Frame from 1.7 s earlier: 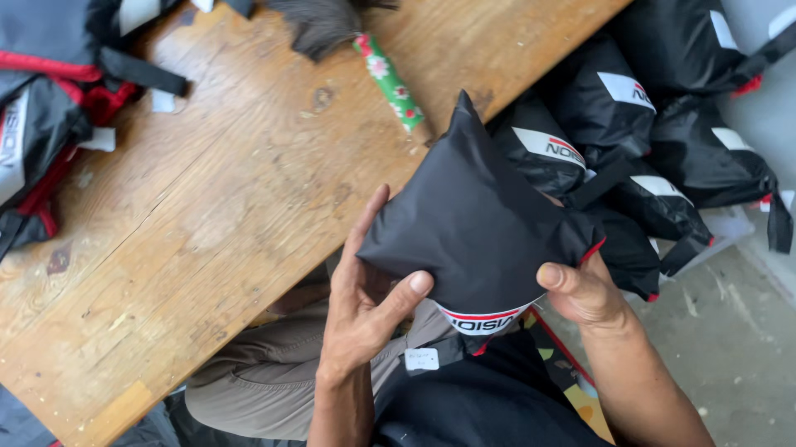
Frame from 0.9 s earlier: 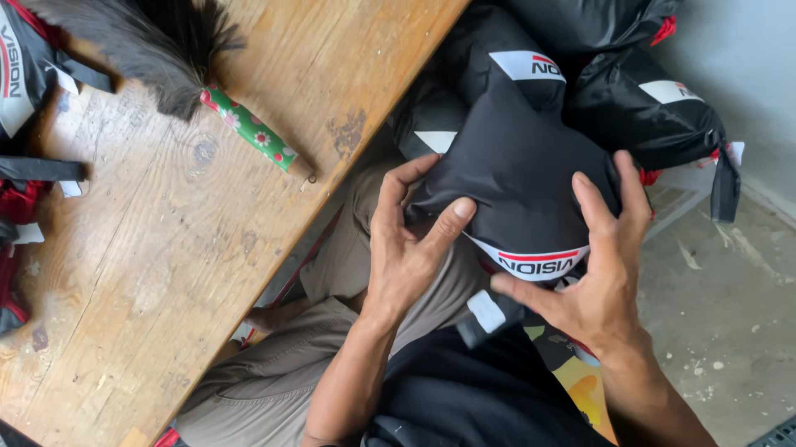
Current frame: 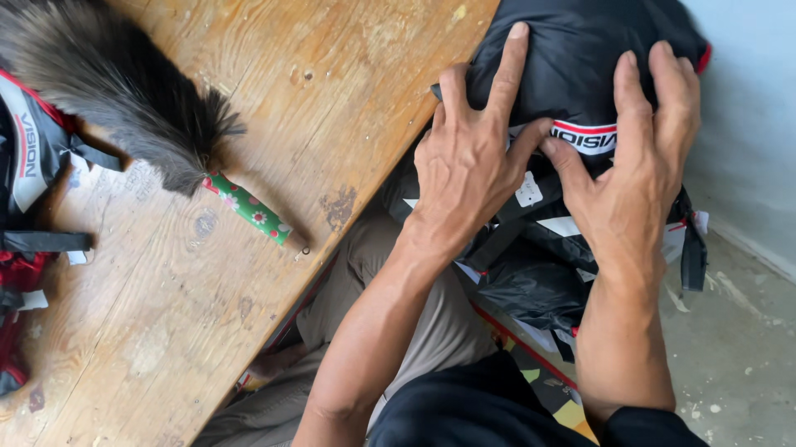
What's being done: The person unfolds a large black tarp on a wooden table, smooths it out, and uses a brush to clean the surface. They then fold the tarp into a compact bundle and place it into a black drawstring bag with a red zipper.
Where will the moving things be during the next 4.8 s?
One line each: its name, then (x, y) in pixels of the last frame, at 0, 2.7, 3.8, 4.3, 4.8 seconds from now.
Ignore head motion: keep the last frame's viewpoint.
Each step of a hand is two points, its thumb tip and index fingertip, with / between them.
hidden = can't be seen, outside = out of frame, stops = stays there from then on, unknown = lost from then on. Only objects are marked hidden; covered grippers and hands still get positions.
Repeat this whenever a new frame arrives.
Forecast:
stuffed black VISION pouch: (585, 68) (694, 144) stops
plastic basket of packed pouches: (553, 248) (543, 213) (543, 204) (550, 195) (524, 190)
left hand: (552, 128)/(521, 42) (422, 256)/(373, 189) (428, 255)/(386, 204) (425, 257)/(389, 220) (421, 263)/(375, 213)

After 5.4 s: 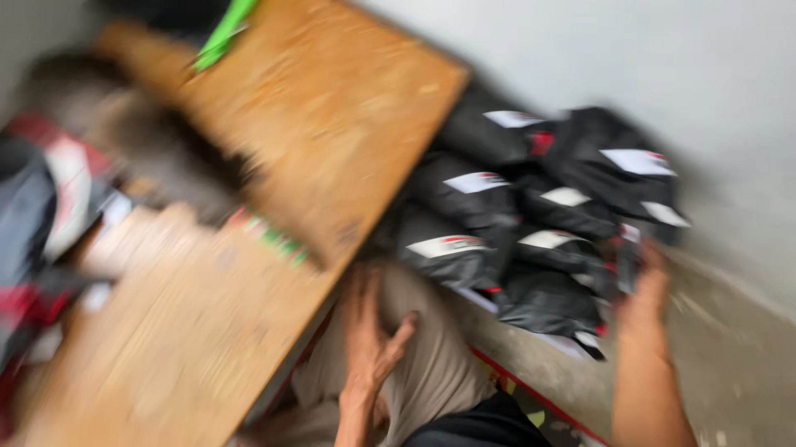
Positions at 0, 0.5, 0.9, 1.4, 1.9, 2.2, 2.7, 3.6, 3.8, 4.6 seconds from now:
feather duster with green floral handle: (168, 155) (168, 155) (212, 168) outside outside (280, 288) (433, 46) hidden hidden hidden
plastic basket of packed pouches: (522, 230) (428, 320) stops
left hand: (413, 323)/(379, 278) (363, 408)/(344, 370) (349, 430)/(327, 404) (344, 395)/(340, 389) (340, 406)/(323, 392) (347, 408)/(330, 395) outside outside outside outside
right hand: (643, 248)/(632, 243) (379, 276)/(396, 229) (287, 256)/(263, 215) outside outside (399, 329)/(375, 300) (491, 108)/(503, 122) (136, 380)/(115, 339) (221, 443)/(193, 414) (520, 412)/(539, 381)

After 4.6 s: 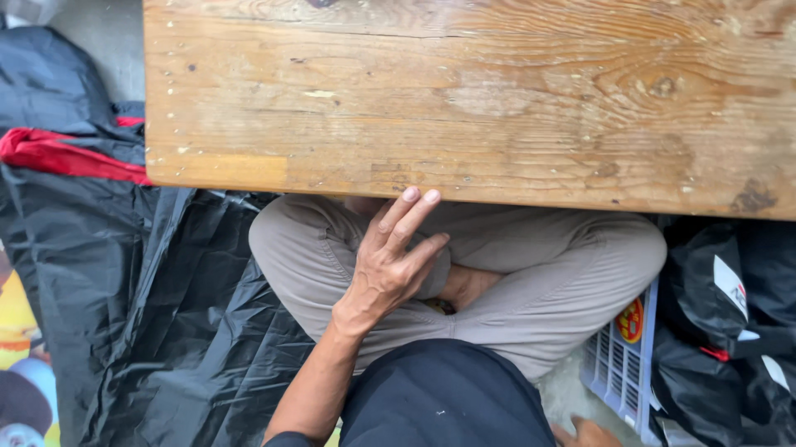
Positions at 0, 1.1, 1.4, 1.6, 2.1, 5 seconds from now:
black tarp-like rain garment: (168, 317) (168, 317) (168, 317) (168, 317) (109, 402) (554, 89)
left hand: (437, 244)/(446, 242) (287, 343)/(228, 356) (281, 321)/(220, 342) (226, 329)/(184, 344) (165, 334)/(160, 322) (231, 96)/(214, 63)
right hand: (546, 410)/(567, 407) (262, 338)/(234, 315) (253, 319)/(229, 296) (198, 279)/(171, 258) (207, 264)/(163, 224) unknown

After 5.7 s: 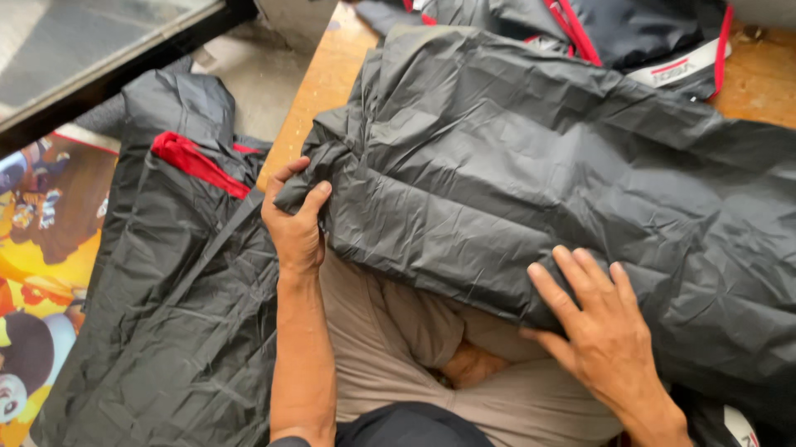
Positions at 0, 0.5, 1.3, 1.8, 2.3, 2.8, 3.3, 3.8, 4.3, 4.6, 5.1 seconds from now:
feather duster with green floral handle: hidden hidden outside outside outside outside (674, 249) (627, 225) (654, 206) stops
black tarp-like rain garment: (547, 192) (548, 217) stops
pile of empty black bags with red zippers: (585, 31) (585, 31) (585, 31) (585, 31) (585, 31) (585, 31) (585, 31) (585, 31) (585, 31) (585, 31) (508, 10)
left hand: (328, 193)/(306, 172) (304, 215)/(271, 162) (764, 324)/(794, 271) (729, 331)/(770, 267) (647, 198)/(653, 135) (643, 198)/(639, 137) (618, 201)/(638, 138) (633, 192)/(633, 128) (605, 214)/(661, 171) (623, 207)/(654, 172) (634, 206)/(656, 152)
right hand: (532, 338)/(536, 280) (504, 353)/(530, 282) (746, 320)/(790, 298) outside outside (787, 403)/(786, 363) (690, 395)/(690, 353) (660, 371)/(660, 326) (630, 301)/(643, 260) (578, 100)/(596, 10) (488, 47)/outside

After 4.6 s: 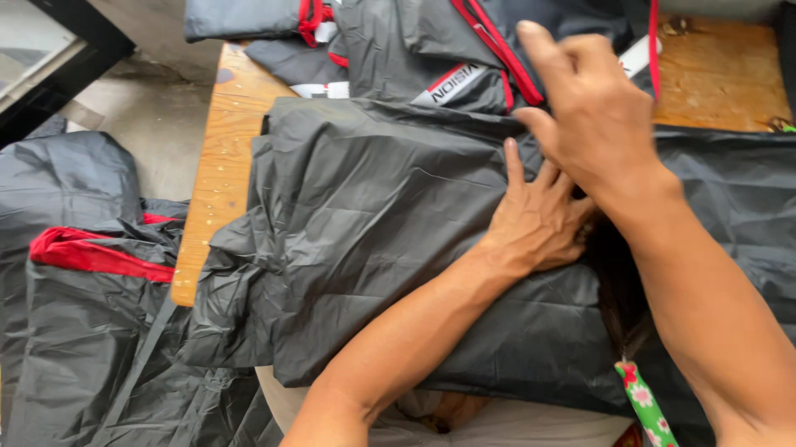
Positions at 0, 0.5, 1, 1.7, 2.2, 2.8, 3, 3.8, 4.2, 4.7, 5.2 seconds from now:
feather duster with green floral handle: (622, 298) (622, 298) (622, 298) (628, 234) (795, 317) outside outside (506, 265) (363, 240) (356, 264) (300, 367)
pile of empty black bags with red zippers: (448, 50) (432, 39) (430, 83) stops
left hand: (589, 234)/(614, 195) (599, 229)/(612, 170) (587, 254)/(626, 193) (604, 232)/(606, 148) (629, 238)/(614, 153) (615, 212)/(597, 127) (615, 225)/(619, 158) (636, 366)/(627, 305) (610, 324)/(605, 267) (612, 310)/(612, 261) (604, 283)/(594, 223)
right hand: (525, 134)/(529, 42) (414, 80)/outside (511, 123)/(536, 17) (632, 376)/(636, 333) (730, 405)/(741, 350) outside outside outside (406, 385)/(408, 325) (432, 414)/(418, 364) outside

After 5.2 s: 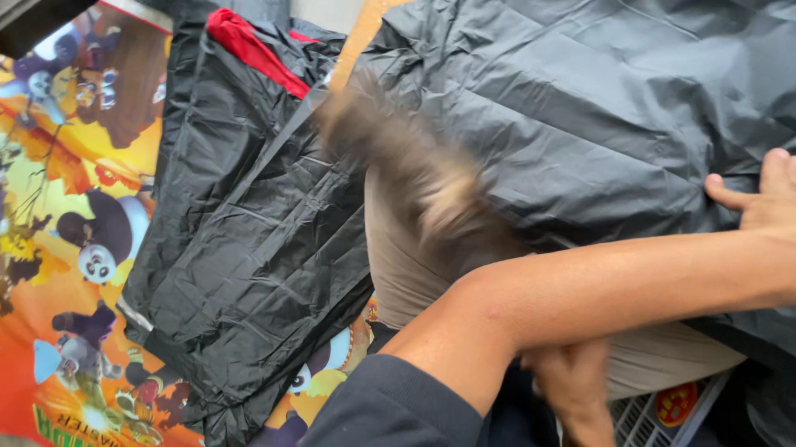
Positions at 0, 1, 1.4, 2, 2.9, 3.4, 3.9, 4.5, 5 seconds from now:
feather duster with green floral handle: (423, 186) (484, 94) (675, 107) outside outside (642, 133) outside outside outside
black tarp-like rain garment: (597, 112) (597, 112) (597, 112) (597, 112) (729, 150) (713, 142) (699, 135) (685, 119) (685, 119)
left hand: (762, 235)/outside outside outside (653, 152)/(693, 92) outside/(781, 33) unknown
right hand: (543, 345)/(544, 331) (571, 219)/(581, 162) (663, 305)/(667, 299) outside outside (677, 344)/(699, 312) (773, 366)/outside outside outside

